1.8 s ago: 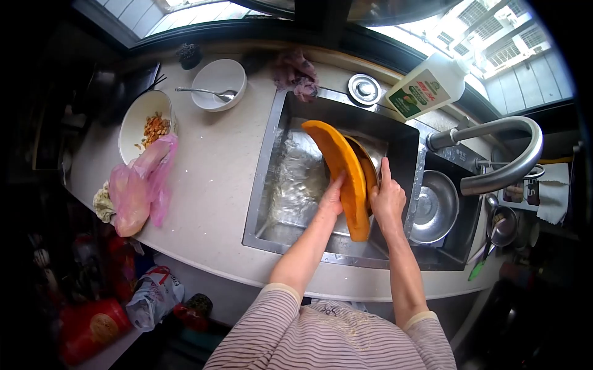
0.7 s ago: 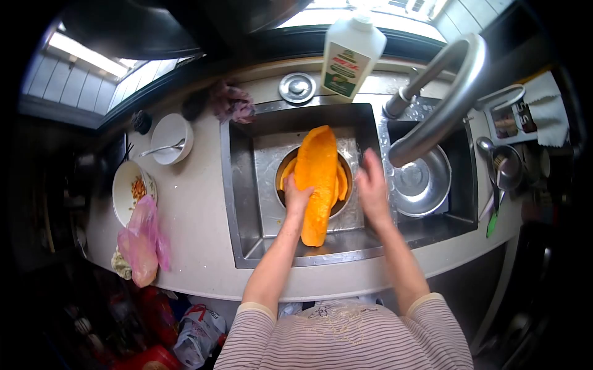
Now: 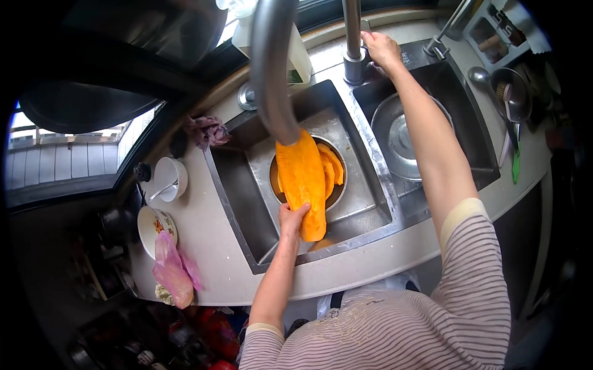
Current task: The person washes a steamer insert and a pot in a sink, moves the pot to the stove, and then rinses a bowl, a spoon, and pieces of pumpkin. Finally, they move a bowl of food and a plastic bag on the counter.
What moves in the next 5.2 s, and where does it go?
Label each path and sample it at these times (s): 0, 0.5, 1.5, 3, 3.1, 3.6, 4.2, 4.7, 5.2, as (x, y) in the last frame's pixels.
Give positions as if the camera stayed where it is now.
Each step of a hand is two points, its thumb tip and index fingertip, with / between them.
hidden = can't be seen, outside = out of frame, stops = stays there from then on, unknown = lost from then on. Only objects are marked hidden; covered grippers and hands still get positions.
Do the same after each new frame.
long pumpkin slice: (302, 183) (276, 201) (292, 194) (310, 188) (315, 191) (291, 223) (291, 226) (322, 198) (327, 192)
short pumpkin piece: (327, 174) (310, 178) (324, 174) (306, 178) (298, 178) (276, 198) (274, 206) (307, 171) (308, 163)
left hand: (306, 204)/(300, 199) (274, 228)/(271, 225) (286, 218)/(284, 213) (304, 186)/(303, 182) (290, 184)/(288, 183) (279, 218)/(275, 202) (278, 224)/(274, 205) (307, 186)/(294, 178) (310, 171)/(294, 168)
right hand: (360, 32)/(366, 39) (323, 163)/(323, 158) (328, 160)/(329, 153) (320, 155)/(330, 148) (325, 159)/(333, 149) (295, 196)/(299, 197) (326, 188)/(317, 175) (367, 93)/(367, 89) (355, 121)/(354, 106)

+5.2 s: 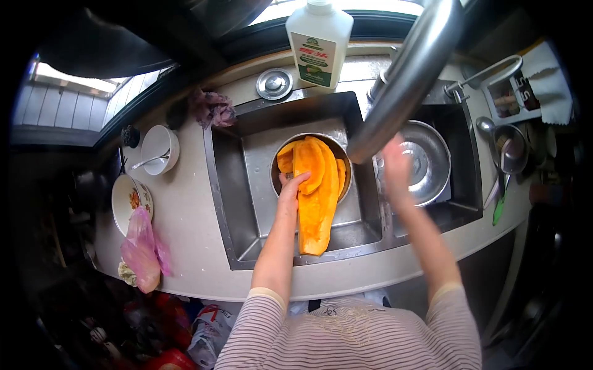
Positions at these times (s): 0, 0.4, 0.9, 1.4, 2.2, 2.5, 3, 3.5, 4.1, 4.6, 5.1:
long pumpkin slice: (320, 199) (322, 196) (336, 183) (329, 192) (330, 184) (283, 197) (321, 194) stops
short pumpkin piece: (309, 166) (309, 166) (307, 154) (297, 164) stops
steel pot holding pumpkin pieces: (311, 172) (311, 171) (292, 155) (275, 166) (303, 173) stops
cream bowl of chopped food: (132, 203) (132, 203) (132, 203) (132, 203) (132, 203) (132, 203) (132, 203) (113, 206) (427, 164) (436, 110) (476, 218)
pink plastic bag with food: (143, 252) (143, 252) (143, 252) (143, 252) (143, 252) (143, 252) (154, 259) (143, 241) (145, 223) (146, 227) (154, 210)
left hand: (310, 174)/(292, 167) (306, 173)/(285, 165) (301, 163)/(301, 151) (292, 173)/(303, 163) (258, 202)/(246, 192) (163, 276)/(149, 275) (154, 280)/(133, 268) (145, 267)/(128, 261) (139, 253)/(133, 248) (147, 235)/(137, 228) (192, 227)/(177, 216)
right hand: (381, 140)/(380, 125) (335, 180)/(336, 181) (327, 165)/(333, 135) (302, 175)/(304, 143) (350, 174)/(356, 162) (260, 203)/(257, 194) (131, 220)/(140, 208) (128, 225)/(130, 216) (432, 207)/(432, 198) (439, 151)/(440, 145) (463, 255)/(468, 249)

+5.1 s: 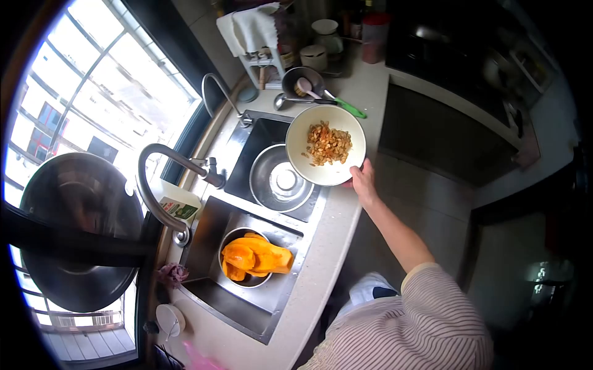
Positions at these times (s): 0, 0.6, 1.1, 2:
cream bowl of chopped food: (325, 144) (373, 92) (360, 87) (360, 87)
pink plastic bag with food: (202, 358) (204, 366) outside outside
left hand: (214, 338)/(202, 338) (241, 324)/(226, 328) (259, 352)/(247, 358) outside
right hand: (352, 167)/(353, 158) (392, 112)/(392, 108) (375, 107)/(376, 111) outside

